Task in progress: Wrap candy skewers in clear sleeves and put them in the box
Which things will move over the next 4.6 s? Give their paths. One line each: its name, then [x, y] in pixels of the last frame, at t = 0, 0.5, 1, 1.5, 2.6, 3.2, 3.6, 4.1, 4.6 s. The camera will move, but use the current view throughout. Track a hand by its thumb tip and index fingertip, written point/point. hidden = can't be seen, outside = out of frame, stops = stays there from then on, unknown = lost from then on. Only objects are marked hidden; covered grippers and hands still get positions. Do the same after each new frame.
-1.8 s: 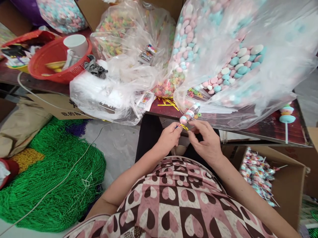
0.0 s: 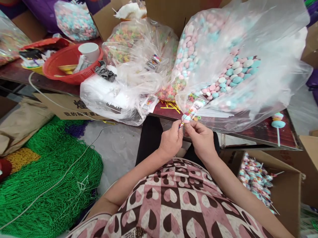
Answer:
wrapped pastel candy skewer: [192, 113] [200, 116] [190, 120] [183, 127] [195, 148] [276, 183] hidden hidden hidden
left hand: [182, 128]/[184, 122] [184, 128]/[195, 112] [199, 133]/[203, 147] [175, 111]/[184, 135] [197, 145]/[200, 144] [199, 126]/[201, 121] [173, 119]/[177, 116] [149, 101]/[146, 101] [162, 110]/[163, 110]
right hand: [186, 124]/[185, 127] [187, 124]/[189, 131] [193, 114]/[194, 119] [188, 118]/[186, 121] [201, 135]/[195, 136] [278, 184]/[272, 185] [227, 154]/[222, 149] [193, 152]/[189, 146] [198, 133]/[188, 133]

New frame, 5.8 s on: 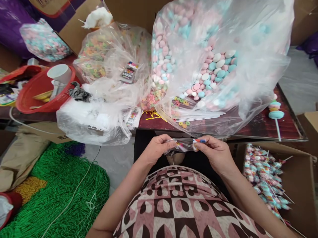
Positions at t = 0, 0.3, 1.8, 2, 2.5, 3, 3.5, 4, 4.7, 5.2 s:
pastel candy skewer: [274, 106] [274, 106] [305, 100] [260, 125] [221, 135] [213, 138] [206, 143] [197, 144] [183, 136] [177, 131]
clear printed sleeve: [185, 144] [183, 143] [184, 129] [183, 130] [184, 135] [182, 137] [182, 140] [183, 142] [168, 123] [160, 116]
left hand: [178, 142]/[173, 146] [176, 140]/[170, 149] [167, 130]/[172, 136] [166, 131]/[171, 136] [168, 133]/[172, 137] [166, 134]/[170, 134] [166, 134]/[169, 134] [170, 135]/[174, 135] [175, 127]/[182, 123] [176, 129]/[179, 120]
right hand: [194, 142]/[196, 144] [196, 139]/[193, 139] [315, 126]/[306, 129] [290, 139]/[287, 142] [259, 147]/[256, 144] [244, 149]/[242, 147] [240, 148]/[235, 148] [223, 150]/[219, 152] [203, 153]/[197, 151] [192, 153]/[188, 153]

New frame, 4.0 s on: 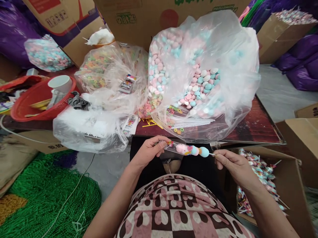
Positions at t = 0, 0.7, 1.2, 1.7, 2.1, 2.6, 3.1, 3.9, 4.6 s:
pastel candy skewer: [192, 150] [177, 143] [170, 138] [169, 139] [168, 140] [162, 145] [160, 146] [162, 138] [162, 140]
clear printed sleeve: [178, 147] [163, 129] [156, 123] [157, 126] [160, 129] [147, 131] [151, 132] [158, 129] [155, 130]
left hand: [166, 141]/[169, 141] [170, 132]/[175, 130] [170, 135]/[173, 127] [172, 137]/[173, 127] [172, 137]/[175, 129] [146, 123]/[147, 124] [152, 127]/[154, 125] [172, 138]/[173, 136] [162, 134]/[169, 134]
right hand: [215, 154]/[212, 157] [197, 158]/[192, 157] [186, 158]/[183, 158] [184, 159]/[178, 160] [182, 160]/[177, 162] [184, 160]/[181, 160] [184, 161]/[180, 166] [181, 157]/[178, 157] [181, 158]/[177, 157]

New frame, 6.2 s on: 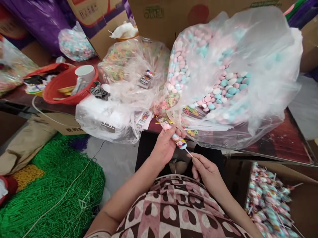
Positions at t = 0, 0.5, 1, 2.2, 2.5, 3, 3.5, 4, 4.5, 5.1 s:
pastel candy skewer: [175, 137] [176, 128] [186, 131] [192, 138] [195, 141] [194, 137] [194, 138] [197, 145] [187, 133] [185, 128]
clear printed sleeve: [171, 132] [175, 125] [186, 128] [193, 136] [197, 139] [195, 135] [195, 136] [200, 142] [189, 129] [185, 126]
left hand: [176, 125]/[176, 127] [188, 141]/[188, 133] [191, 144]/[191, 146] [189, 149]/[190, 152] [190, 147]/[191, 148] [188, 146]/[194, 139] [192, 147]/[194, 138] [192, 152]/[192, 141] [182, 142]/[186, 136] [179, 145]/[182, 141]
right hand: [191, 157]/[185, 157] [189, 154]/[183, 153] [196, 145]/[191, 143] [195, 151]/[193, 151] [194, 155]/[192, 156] [193, 149]/[192, 147] [196, 149]/[194, 148] [192, 161]/[190, 162] [183, 155]/[182, 151] [183, 154]/[181, 153]

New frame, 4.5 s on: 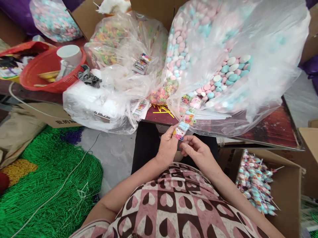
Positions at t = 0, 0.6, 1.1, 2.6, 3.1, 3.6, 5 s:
pastel candy skewer: [186, 122] [184, 117] [179, 119] [198, 134] [188, 128] [149, 113] [159, 111]
clear printed sleeve: [188, 118] [184, 115] [178, 117] [199, 132] [190, 125] [149, 111] [159, 109]
left hand: [180, 132]/[184, 125] [177, 134]/[180, 131] [185, 141]/[184, 144] [203, 153]/[195, 164] [186, 139]/[187, 147] [151, 125]/[155, 132] [162, 125]/[162, 131]
right hand: [181, 144]/[180, 140] [182, 142]/[180, 142] [187, 140]/[185, 134] [202, 137]/[186, 129] [184, 133]/[183, 127] [160, 117]/[157, 116] [169, 125]/[168, 126]

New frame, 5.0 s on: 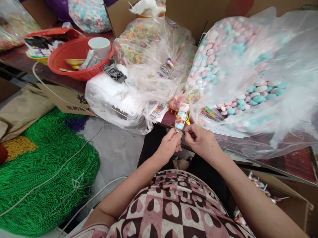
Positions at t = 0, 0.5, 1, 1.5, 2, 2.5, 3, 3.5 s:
pastel candy skewer: [181, 117] [187, 121] [203, 138] [197, 128] [197, 128] [206, 129] [204, 129] [191, 166]
clear printed sleeve: [182, 115] [188, 119] [205, 135] [199, 125] [198, 125] [207, 127] [204, 129] [191, 171]
gold twist tie: [182, 131] [179, 131] [195, 150] [191, 140] [192, 141] [199, 133] [210, 122] [194, 139]
left hand: [182, 132]/[180, 137] [184, 131]/[184, 140] [195, 144]/[189, 156] [194, 135]/[191, 145] [193, 137]/[191, 147] [199, 145]/[202, 139] [207, 154]/[214, 149] [189, 134]/[187, 155]
right hand: [187, 133]/[185, 134] [188, 135]/[185, 137] [196, 147]/[189, 137] [195, 141]/[193, 144] [195, 141]/[193, 146] [201, 146]/[205, 153] [215, 127]/[213, 130] [200, 142]/[196, 146]

